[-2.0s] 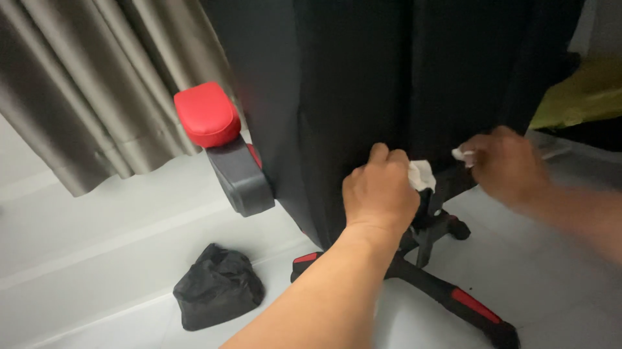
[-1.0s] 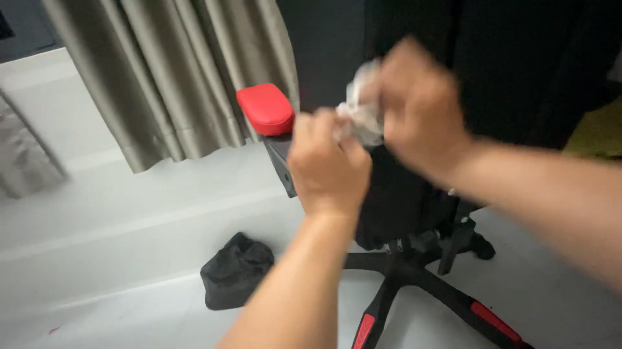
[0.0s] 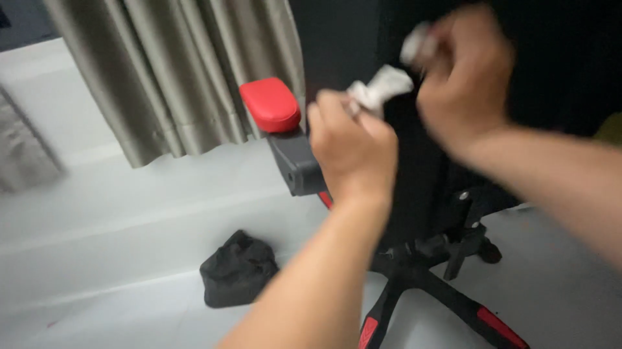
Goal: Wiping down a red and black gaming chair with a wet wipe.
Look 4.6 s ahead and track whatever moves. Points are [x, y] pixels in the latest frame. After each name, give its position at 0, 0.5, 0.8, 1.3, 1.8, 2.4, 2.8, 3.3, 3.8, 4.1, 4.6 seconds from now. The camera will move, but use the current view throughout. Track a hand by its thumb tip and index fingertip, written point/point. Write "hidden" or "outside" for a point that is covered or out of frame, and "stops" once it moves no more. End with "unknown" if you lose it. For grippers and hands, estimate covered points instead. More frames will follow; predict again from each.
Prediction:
red and black gaming chair: [432, 141] [436, 118] [426, 123] [428, 149] [431, 140] [431, 143] [423, 139] [415, 143] [404, 150] stops
crumpled white wet wipe: [418, 46] [407, 112] [401, 144] [402, 237] [403, 210] [373, 196] [369, 192] [369, 208] [363, 223] [351, 151] [343, 182]
crumpled white wet wipe: [380, 89] [398, 98] [385, 184] [390, 241] hidden hidden hidden hidden hidden hidden hidden
left hand: [356, 112]/[348, 101] [384, 105]/[382, 95] [374, 195]/[372, 189] [391, 243]/[395, 244] [381, 211]/[395, 215] [341, 241]/[362, 257] [337, 236]/[359, 252] [323, 230]/[347, 236] [304, 206]/[320, 202] stops
right hand: [436, 54]/[435, 49] [409, 148]/[411, 142] [405, 153]/[409, 147] [408, 239]/[403, 242] [391, 209]/[389, 223] [376, 188]/[378, 190] [372, 187]/[375, 186] [380, 216]/[364, 209] [375, 224]/[357, 217] [367, 160]/[350, 155] [362, 187]/[343, 186]

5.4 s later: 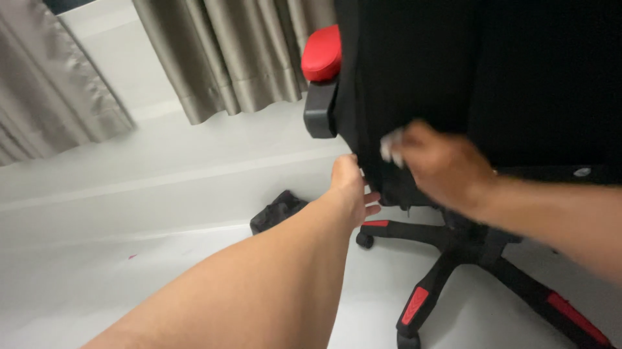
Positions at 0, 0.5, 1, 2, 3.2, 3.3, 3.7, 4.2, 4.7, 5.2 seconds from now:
red and black gaming chair: [471, 107] [472, 98] [471, 98] [474, 108] [471, 88] [472, 83] [484, 49] [478, 41] [481, 46] [486, 39]
crumpled white wet wipe: [393, 146] [400, 132] [399, 154] [416, 183] [403, 138] [400, 66] [411, 124] [407, 24] outside outside
left hand: [359, 157]/[372, 162] [357, 154]/[362, 164] [355, 145]/[364, 160] [350, 146]/[360, 161] [353, 130]/[354, 149] [354, 127]/[357, 145] [338, 93]/[340, 109] [362, 70]/[357, 66] [344, 81]/[355, 85] [352, 73]/[346, 71]
right hand: [414, 152]/[395, 147] [419, 141]/[402, 135] [419, 159]/[397, 155] [434, 184]/[411, 176] [430, 140]/[409, 135] [426, 79]/[406, 71] [433, 121]/[412, 118] [433, 34]/[410, 23] outside outside

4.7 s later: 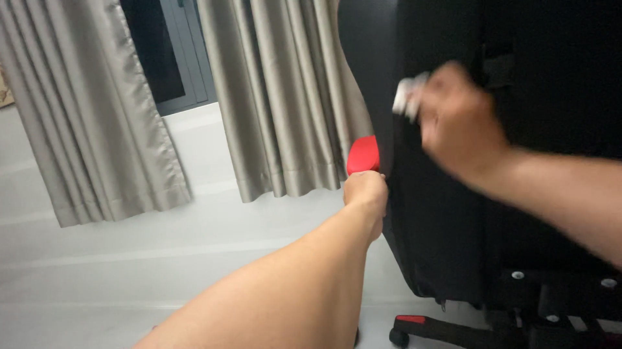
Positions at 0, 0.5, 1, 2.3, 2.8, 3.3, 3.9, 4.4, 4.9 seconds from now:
red and black gaming chair: [486, 165] [490, 161] [524, 153] stops
crumpled white wet wipe: [408, 96] [441, 77] [438, 55] outside outside outside [438, 40] [406, 70] [409, 71]
left hand: [376, 181]/[385, 184] [383, 177]/[378, 174] [406, 157]/[392, 148] [424, 29]/[444, 45] [412, 29]/[399, 47] [380, 46]/[390, 58] [382, 84]/[392, 97] [409, 67]/[420, 72] [417, 72]/[424, 72]
right hand: [423, 107]/[412, 101] [452, 86]/[450, 84] [450, 64]/[444, 62] outside outside outside [464, 34]/[439, 37] [414, 55]/[420, 58] [421, 52]/[420, 53]

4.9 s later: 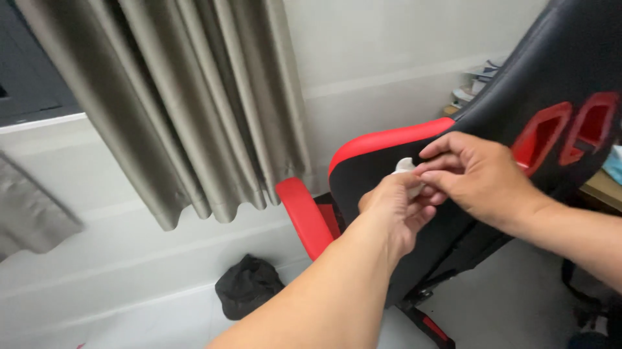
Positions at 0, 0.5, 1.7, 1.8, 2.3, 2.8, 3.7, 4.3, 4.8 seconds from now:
crumpled white wet wipe: [408, 176] [416, 180] [390, 202] [393, 214] [334, 201] [456, 122] [389, 133] [350, 154] [356, 176]
left hand: [414, 178]/[419, 174] [395, 172]/[424, 177] [391, 196]/[386, 197] [396, 218]/[394, 220] [341, 195]/[336, 200] [445, 131]/[438, 116] [388, 132]/[377, 132] [346, 156]/[347, 161] [359, 172]/[356, 176]
right hand: [428, 173]/[421, 161] [423, 172]/[421, 167] [447, 202]/[437, 205] [446, 204]/[436, 209] [439, 213]/[431, 220] [448, 215]/[452, 226] [452, 213]/[442, 217] [435, 217]/[427, 221] [414, 216]/[403, 219]

